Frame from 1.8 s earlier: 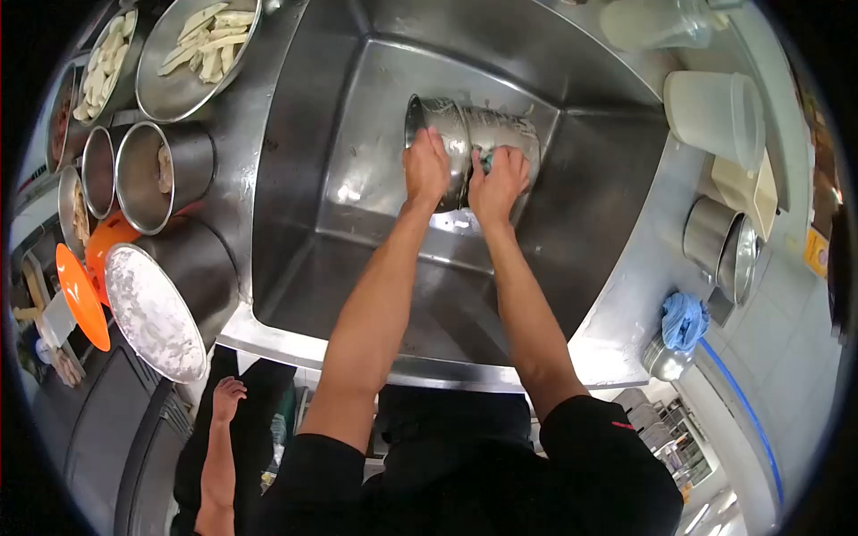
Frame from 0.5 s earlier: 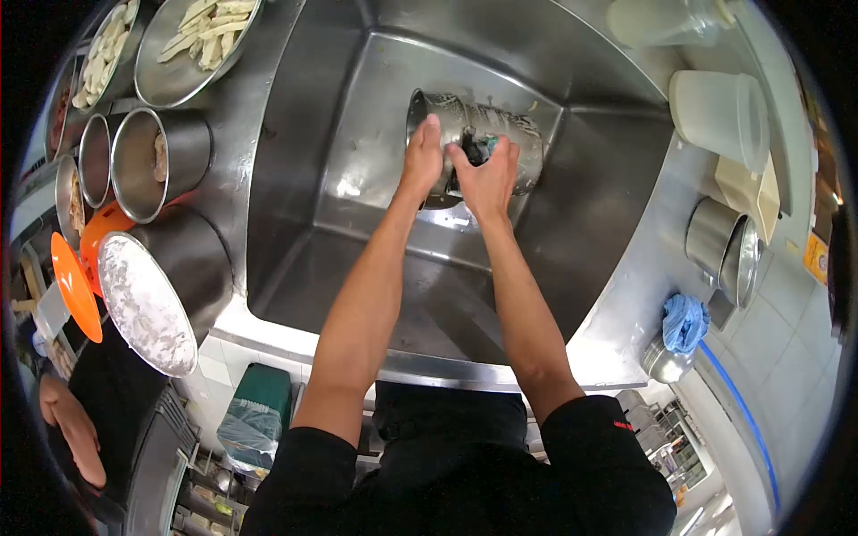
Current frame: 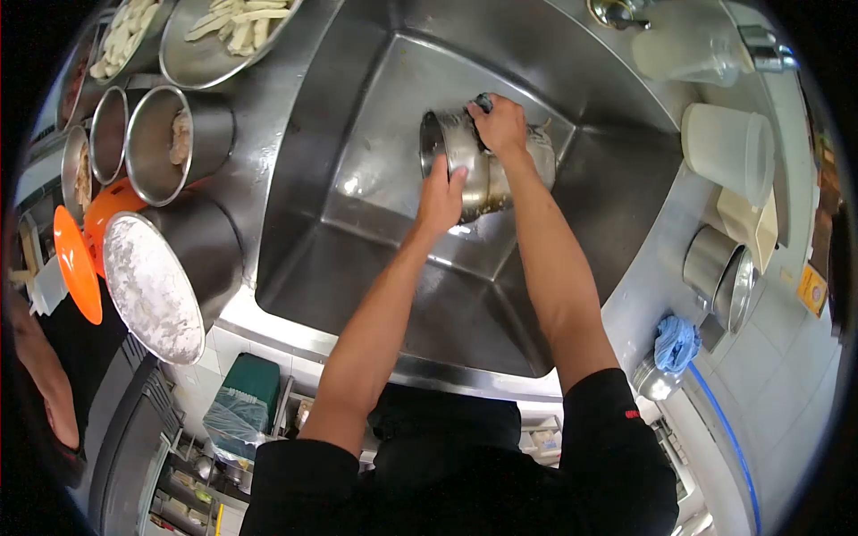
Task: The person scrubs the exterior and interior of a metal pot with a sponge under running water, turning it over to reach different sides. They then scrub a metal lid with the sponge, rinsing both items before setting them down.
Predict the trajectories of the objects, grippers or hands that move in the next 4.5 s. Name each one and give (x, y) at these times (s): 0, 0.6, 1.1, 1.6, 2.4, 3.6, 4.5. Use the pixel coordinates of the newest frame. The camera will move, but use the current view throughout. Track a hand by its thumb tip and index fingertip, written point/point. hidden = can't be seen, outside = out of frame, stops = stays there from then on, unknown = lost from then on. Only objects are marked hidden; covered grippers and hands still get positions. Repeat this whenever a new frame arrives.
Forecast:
stainless steel pot: (485, 163) (493, 132) (483, 123) (484, 119) (537, 147) stops
dark green scouring sponge: (483, 105) (572, 61) (456, 76) (480, 85) (496, 116) (713, 231) (767, 173)
left hand: (463, 166)/(455, 164) (450, 107)/(448, 106) (437, 115)/(440, 94) (442, 123)/(443, 104) (490, 82)/(494, 89) (513, 115)/(520, 100) (499, 91)/(508, 74)
right hand: (469, 104)/(484, 103) (575, 37)/(632, 13) (443, 74)/(479, 65) (469, 70)/(492, 74) (490, 116)/(505, 111) (727, 201)/(732, 209) (765, 174)/(771, 155)

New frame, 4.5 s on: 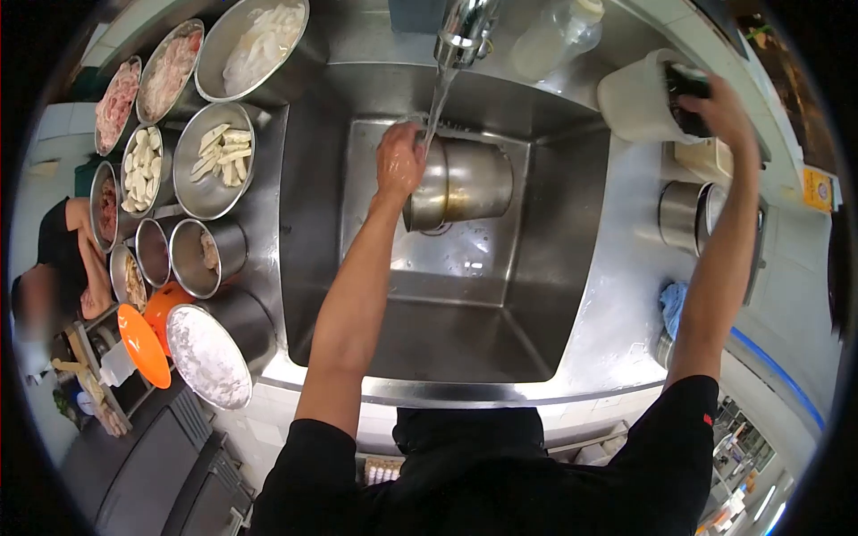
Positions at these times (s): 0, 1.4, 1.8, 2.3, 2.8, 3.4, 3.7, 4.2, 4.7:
stainless steel pot: (457, 181) (435, 225) (436, 234) (436, 235) (435, 232) (439, 232) (443, 229) (446, 231) (452, 236)
dark green scouring sponge: (688, 99) (426, 196) (416, 181) (430, 208) (459, 208) (437, 217) (426, 193) (501, 204) (500, 199)
left hand: (429, 150)/(431, 132) (390, 212)/(395, 225) (399, 233)/(404, 246) (394, 224)/(399, 237) (396, 219)/(403, 229) (400, 223)/(405, 234) (398, 224)/(403, 237) (406, 223)/(411, 235) (410, 220)/(411, 234)
right hand: (684, 101)/(685, 78) (422, 199)/(430, 189) (417, 184)/(421, 176) (429, 217)/(433, 203) (479, 205)/(479, 192) (433, 225)/(438, 206) (432, 202)/(432, 187) (497, 202)/(503, 192) (501, 201)/(511, 198)

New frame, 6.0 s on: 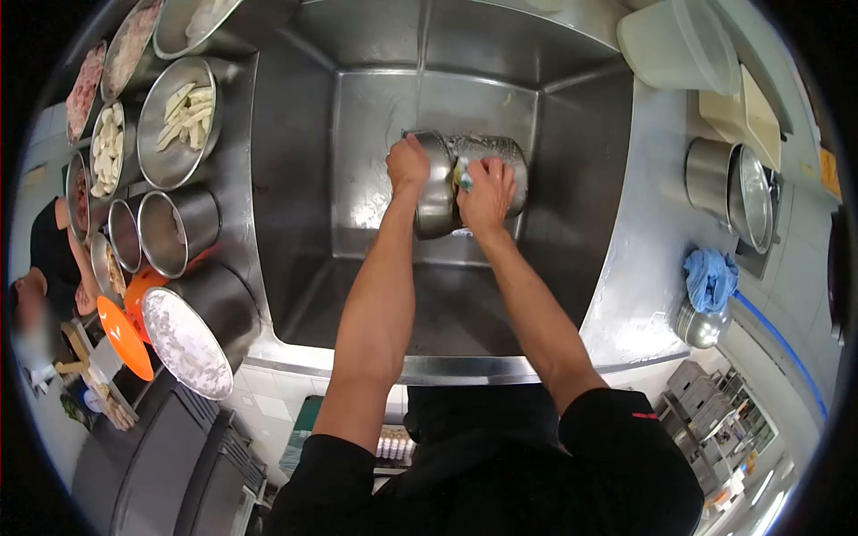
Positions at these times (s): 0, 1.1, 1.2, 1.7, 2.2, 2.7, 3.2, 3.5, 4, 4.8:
stainless steel pot: (464, 180) (457, 183) (460, 181) (459, 181) (460, 184) (436, 163) (434, 166) (435, 169) (450, 172) (449, 178)
dark green scouring sponge: (464, 176) (442, 142) (452, 165) (446, 160) (466, 135) (438, 152) (409, 116) (425, 140) (451, 182) (440, 135)
left hand: (413, 133)/(413, 148) (405, 137)/(410, 151) (402, 136)/(412, 150) (405, 143)/(413, 154) (415, 146)/(424, 161) (380, 128)/(387, 139) (382, 132)/(389, 146) (387, 130)/(395, 143) (397, 129)/(402, 142) (400, 134)/(403, 146)
right hand: (462, 191)/(466, 171) (438, 148)/(453, 141) (442, 167)/(453, 156) (435, 165)/(446, 157) (457, 128)/(471, 114) (428, 155)/(438, 143) (422, 124)/(416, 109) (429, 142)/(426, 128) (446, 180)/(447, 171) (438, 140)/(446, 131)

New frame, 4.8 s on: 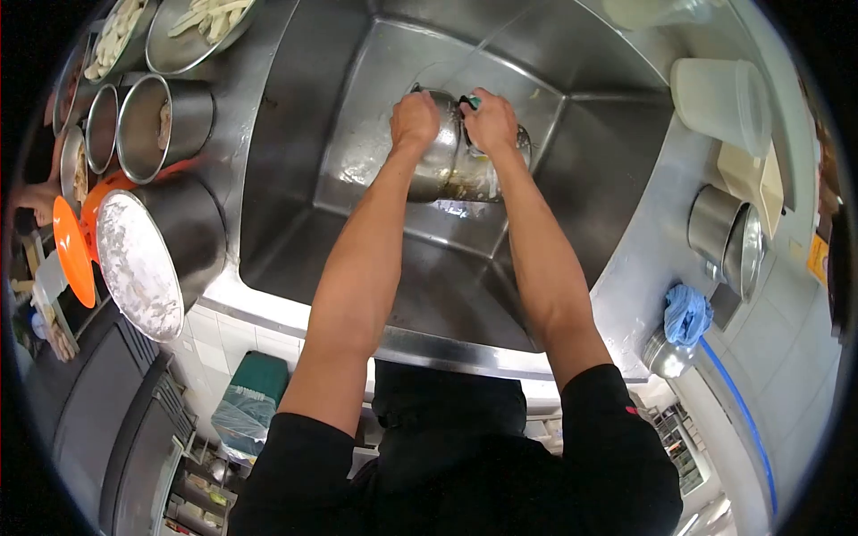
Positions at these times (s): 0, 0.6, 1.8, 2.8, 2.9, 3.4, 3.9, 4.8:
stainless steel pot: (465, 150) (462, 170) (463, 164) (469, 162) (472, 168) (457, 146) (462, 157) (470, 164)
dark green scouring sponge: (469, 105) (453, 108) (436, 151) (439, 156) (425, 122) (515, 127) (482, 158) (484, 180)
left hand: (430, 92)/(426, 106) (420, 123)/(421, 142) (400, 121)/(421, 130) (404, 113)/(414, 122) (406, 118)/(420, 124) (414, 111)/(414, 121) (423, 133)/(424, 147) (436, 142)/(436, 156)
right hand: (467, 109)/(477, 104) (450, 113)/(455, 104) (423, 154)/(430, 139) (435, 154)/(437, 141) (425, 134)/(431, 123) (507, 119)/(516, 121) (478, 159)/(480, 149) (473, 164)/(482, 156)

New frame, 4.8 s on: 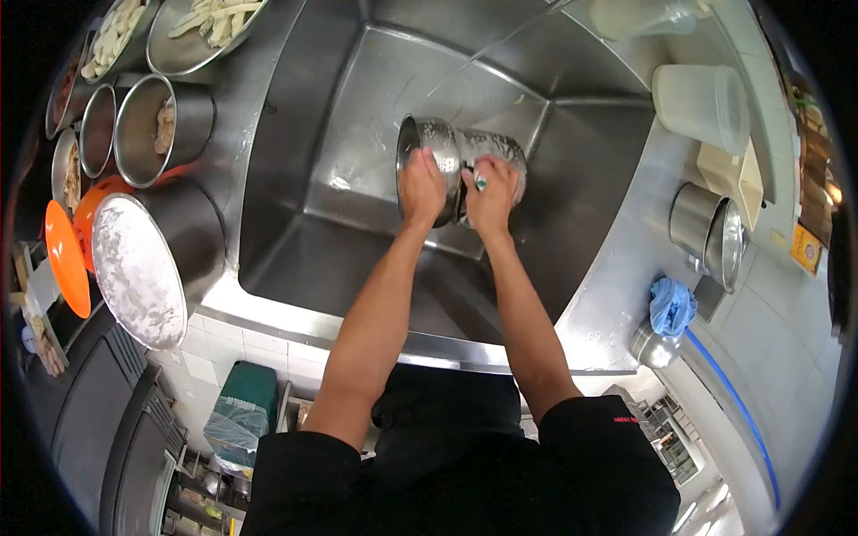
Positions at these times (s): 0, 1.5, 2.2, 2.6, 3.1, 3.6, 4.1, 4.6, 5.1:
stainless steel pot: (461, 169) (462, 167) (461, 171) (470, 171) (428, 148) (423, 144) (430, 121) (445, 84) (441, 95)
dark green scouring sponge: (475, 184) (478, 165) (468, 149) (463, 123) (465, 144) (426, 125) (432, 66) (461, 102) (458, 78)
left hand: (429, 148)/(428, 162) (433, 136)/(432, 150) (435, 137)/(433, 152) (442, 139)/(442, 152) (382, 109)/(380, 123) (385, 109)/(383, 124) (392, 82)/(395, 96) (409, 42)/(409, 59) (413, 67)/(412, 83)
right hand: (464, 168)/(473, 161) (473, 161)/(481, 158) (457, 140)/(467, 138) (452, 118)/(468, 112) (452, 143)/(463, 137) (424, 133)/(437, 127) (420, 70)/(439, 66) (455, 94)/(463, 91) (450, 66)/(461, 58)

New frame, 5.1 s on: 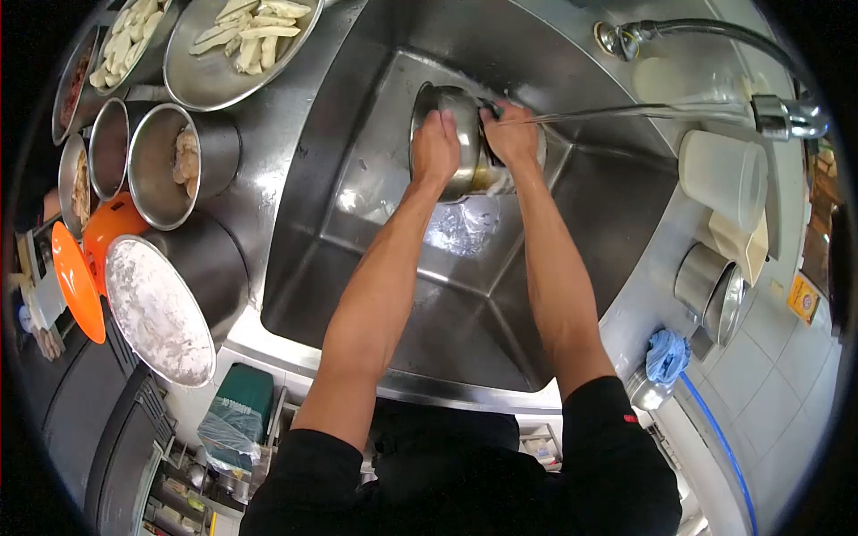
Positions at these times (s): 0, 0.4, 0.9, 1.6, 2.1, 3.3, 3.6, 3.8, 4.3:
stainless steel pot: (475, 143) (477, 145) (478, 149) (474, 151) (489, 141) (496, 131) (506, 129) (505, 141) (504, 148)
dark green scouring sponge: (491, 123) (489, 173) (487, 117) (489, 97) (504, 162) (514, 151) (509, 173) (532, 187) (511, 146)
left hand: (449, 112)/(445, 126) (451, 115)/(446, 131) (450, 129)/(446, 144) (456, 134)/(450, 149) (469, 95)/(466, 110) (503, 98)/(494, 89) (514, 100)/(501, 80) (504, 114)/(465, 83) (497, 129)/(469, 121)
right hand: (484, 111)/(495, 102) (483, 158)/(491, 151) (487, 120)/(495, 111) (484, 100)/(493, 96) (498, 152)/(512, 152) (506, 141)/(520, 142) (512, 156)/(525, 157) (537, 173)/(545, 177) (509, 140)/(520, 141)

